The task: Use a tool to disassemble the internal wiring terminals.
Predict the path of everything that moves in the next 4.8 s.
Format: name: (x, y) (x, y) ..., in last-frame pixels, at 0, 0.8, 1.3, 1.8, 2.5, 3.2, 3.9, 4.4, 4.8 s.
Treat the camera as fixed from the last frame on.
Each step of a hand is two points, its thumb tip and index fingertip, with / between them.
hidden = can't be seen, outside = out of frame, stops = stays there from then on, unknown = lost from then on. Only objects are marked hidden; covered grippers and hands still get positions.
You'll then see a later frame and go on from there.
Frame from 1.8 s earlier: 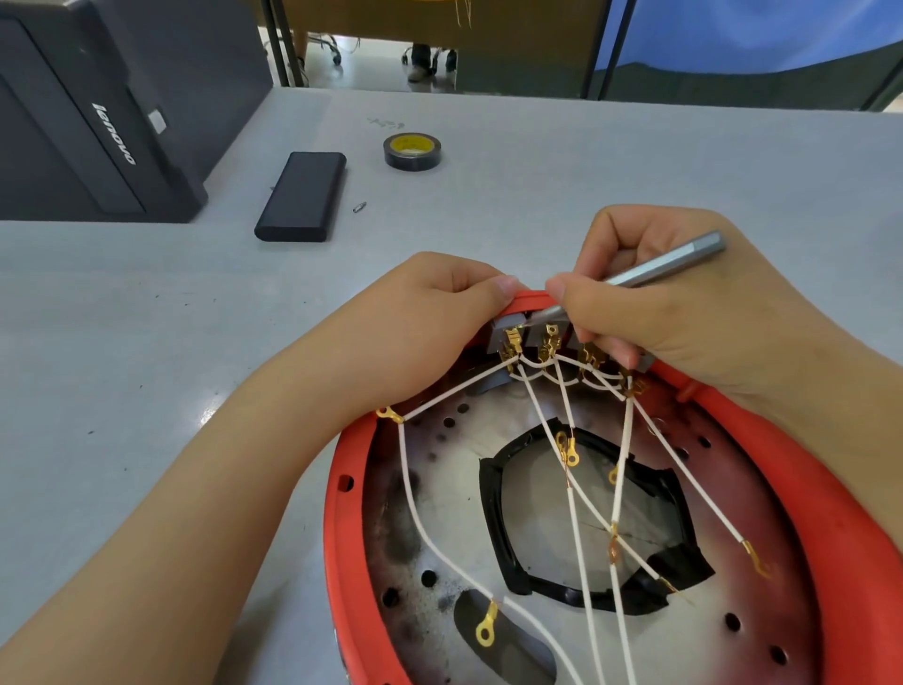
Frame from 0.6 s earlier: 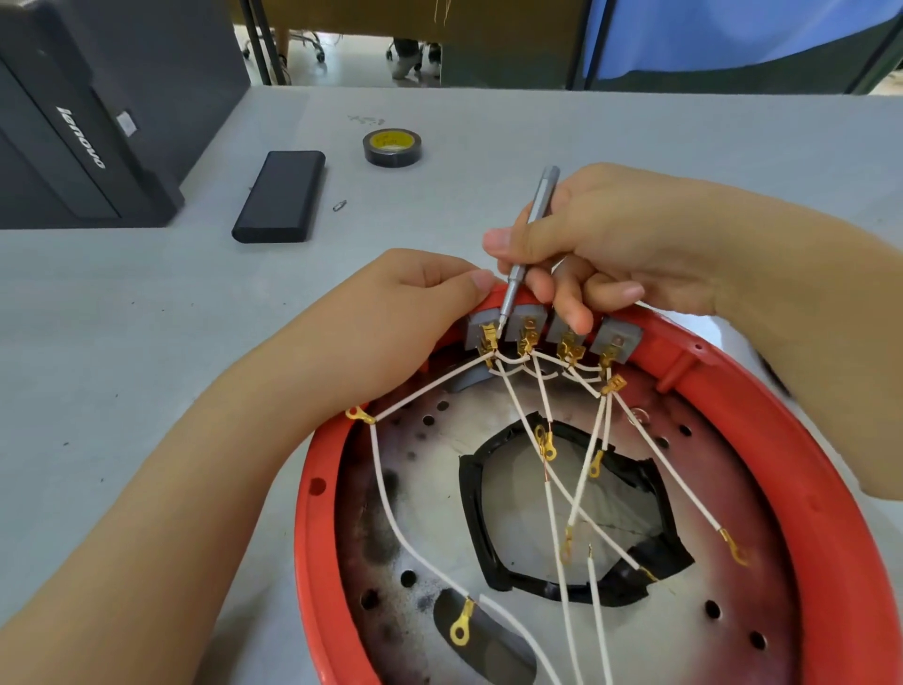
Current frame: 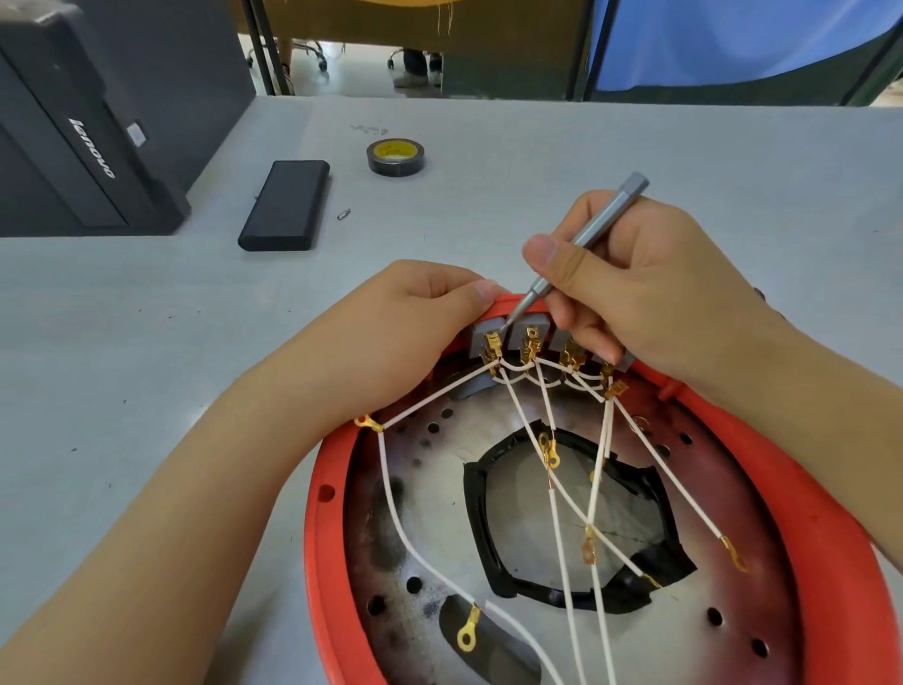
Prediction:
silver precision screwdriver: (576, 251) (547, 243) (531, 251) (513, 243) (481, 232) (525, 229) (478, 234) (504, 224) (527, 231)
left hand: (502, 281)/(533, 318) (501, 281)/(528, 318) (502, 279)/(533, 317) (495, 276)/(514, 334) (492, 283)/(529, 311) (488, 278)/(515, 319) (472, 280)/(502, 308) (480, 281)/(499, 320) (481, 278)/(513, 318)
right hand: (520, 234)/(554, 271) (495, 239)/(533, 283) (480, 242)/(519, 280) (463, 227)/(497, 261) (419, 229)/(453, 253) (478, 218)/(497, 259) (421, 213)/(453, 263) (453, 197)/(468, 249) (477, 214)/(489, 264)

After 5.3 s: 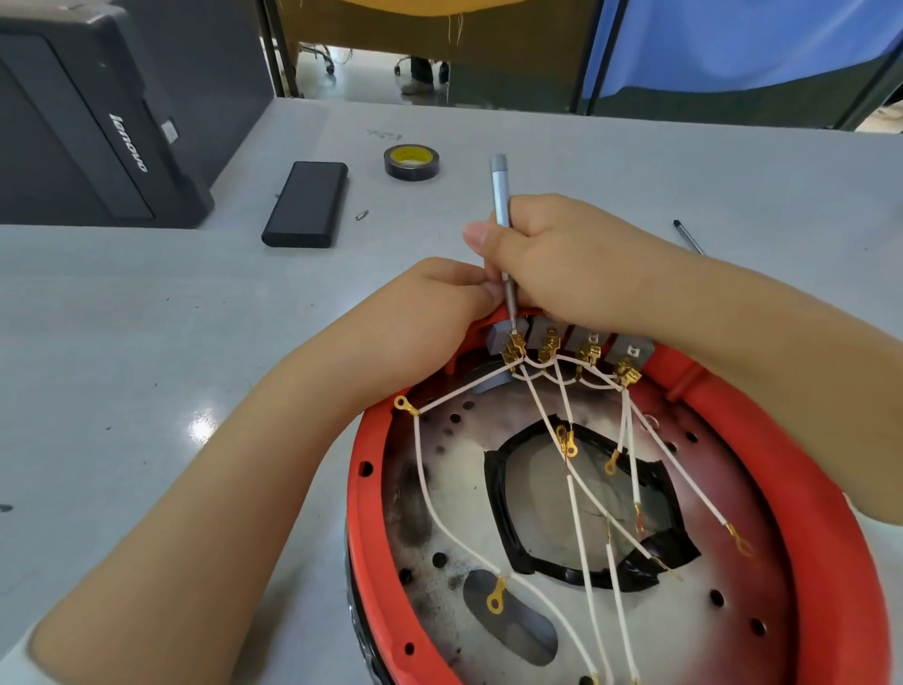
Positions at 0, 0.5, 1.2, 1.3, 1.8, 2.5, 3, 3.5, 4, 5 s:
silver precision screwdriver: (505, 240) (553, 232) (566, 225) (568, 237) (540, 240) (594, 165) (624, 322) (645, 333) (614, 345) (595, 233)
round red cooker base: (607, 525) (606, 523) (602, 523) (601, 523) (600, 524) (602, 523) (596, 527) (581, 519) (531, 482) (497, 463)
white wire chain with brass terminals: (557, 356) (557, 356) (557, 356) (557, 356) (557, 356) (557, 356) (584, 397) (597, 404) (599, 430) (525, 338)
left hand: (501, 283)/(526, 315) (501, 283)/(538, 308) (503, 284)/(544, 312) (504, 284)/(548, 312) (504, 284)/(541, 314) (501, 288)/(540, 312) (499, 289)/(539, 310) (497, 281)/(533, 297) (432, 260)/(475, 280) (503, 274)/(508, 265)
right hand: (455, 213)/(484, 267) (511, 214)/(517, 260) (524, 195)/(531, 250) (526, 208)/(531, 257) (494, 213)/(507, 271) (549, 143)/(539, 181) (567, 411)/(579, 388) (598, 409)/(628, 409) (572, 424)/(599, 407) (563, 179)/(556, 234)

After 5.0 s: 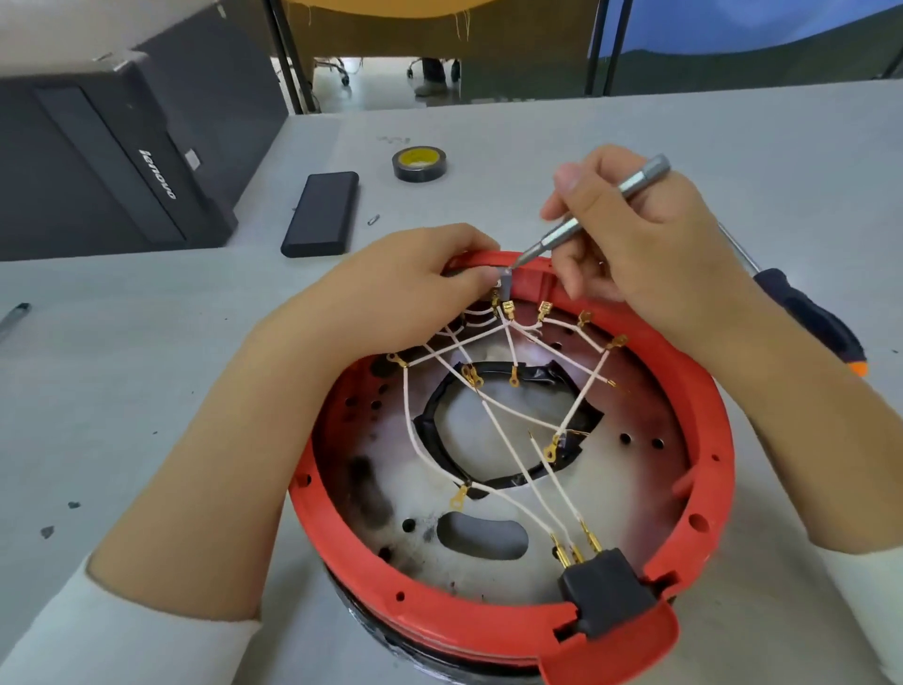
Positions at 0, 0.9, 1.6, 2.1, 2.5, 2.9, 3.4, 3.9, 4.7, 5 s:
silver precision screwdriver: (587, 216) (577, 259) (571, 235) (563, 241) (563, 230) stops
left hand: (503, 264)/(510, 255) (529, 319)/(507, 238) (530, 318)/(510, 244) (529, 318)/(509, 248) (527, 320)/(514, 260) (527, 319)/(510, 244) (531, 351)/(511, 230) stops
right hand: (551, 165)/(549, 220) (527, 249)/(571, 260) (539, 212)/(567, 233) (517, 227)/(556, 237) (518, 219)/(551, 233) (518, 222)/(552, 235) (528, 207)/(558, 227) (534, 201)/(565, 222) (526, 201)/(558, 227) (532, 200)/(566, 224)

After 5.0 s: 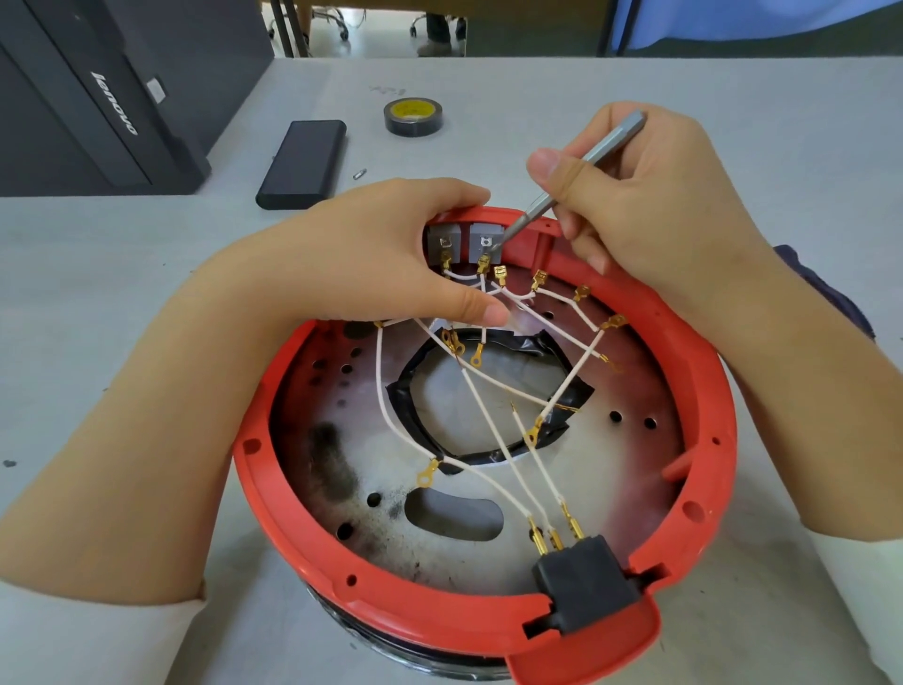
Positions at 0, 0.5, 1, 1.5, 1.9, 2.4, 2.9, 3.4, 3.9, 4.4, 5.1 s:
silver precision screwdriver: (567, 184) (552, 195) (556, 189) (559, 148) (549, 195) (554, 193) (551, 189) (557, 188) (546, 197) (554, 186) (532, 212)
round red cooker base: (487, 421) (488, 418) (487, 419) (516, 453) stops
left hand: (523, 309)/(505, 185) (522, 311)/(506, 188) (523, 310)/(505, 186) (552, 313)/(537, 224) (541, 323)/(519, 229) (541, 314)/(520, 226) (540, 321)/(516, 231) stops
right hand: (532, 146)/(568, 176) (505, 164)/(548, 209) (508, 165)/(541, 193) (498, 126)/(542, 154) (491, 171)/(537, 201) (496, 175)/(535, 194) (498, 169)/(536, 193) (508, 159)/(544, 186) (499, 167)/(534, 212) (500, 166)/(541, 186) (478, 196)/(519, 218)

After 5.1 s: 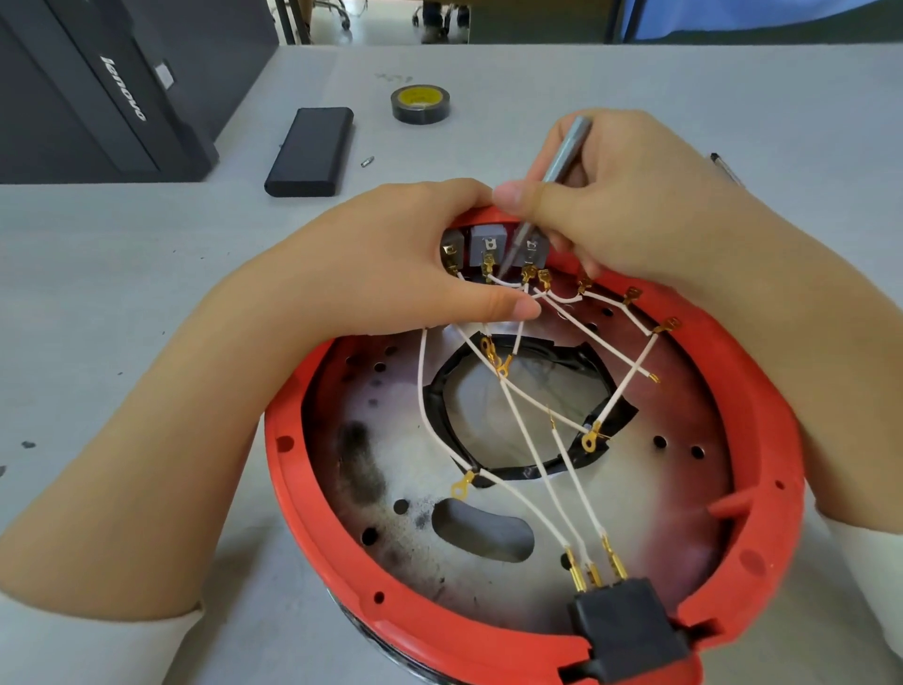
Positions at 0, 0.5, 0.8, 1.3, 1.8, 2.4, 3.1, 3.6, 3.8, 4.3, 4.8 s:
silver precision screwdriver: (545, 195) (570, 166) (571, 165) (570, 168) (565, 171) (572, 164) (574, 170) (555, 186) (573, 167) (569, 173) (565, 176)
right hand: (491, 179)/(531, 201) (523, 139)/(559, 160) (524, 135)/(561, 159) (509, 156)/(549, 176) (516, 146)/(552, 172) (516, 145)/(549, 163) (527, 133)/(561, 162) (504, 158)/(539, 194) (534, 134)/(567, 165) (529, 143)/(558, 180) (517, 146)/(550, 202)

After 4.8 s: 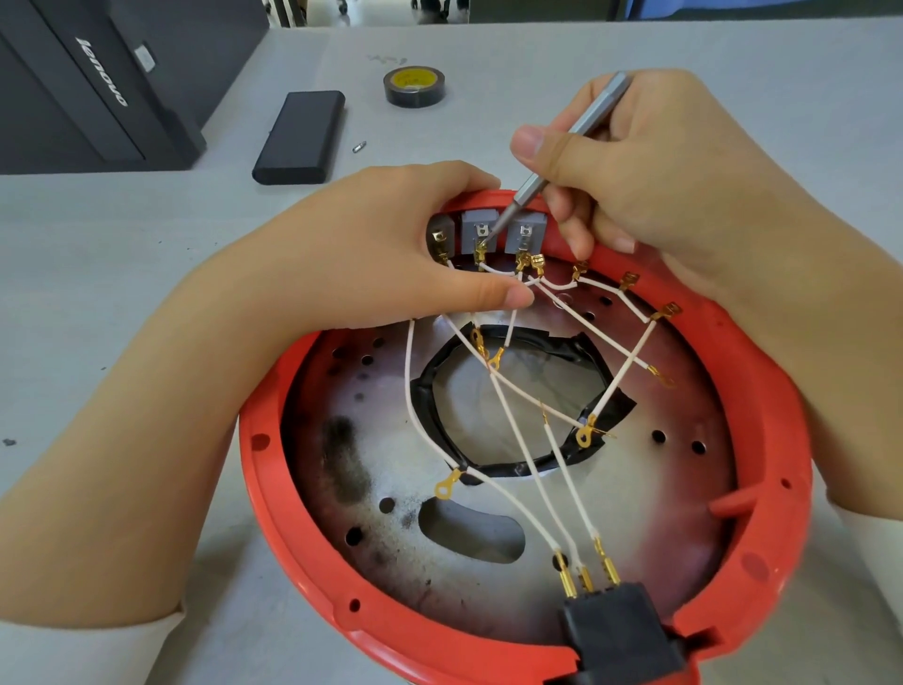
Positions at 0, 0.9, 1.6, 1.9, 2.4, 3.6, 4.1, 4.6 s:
right hand: (507, 123)/(542, 184) (522, 110)/(552, 166) (519, 118)/(549, 177) (518, 114)/(547, 149) (500, 138)/(539, 191) (508, 131)/(546, 173) (509, 133)/(547, 157) (521, 114)/(545, 147)

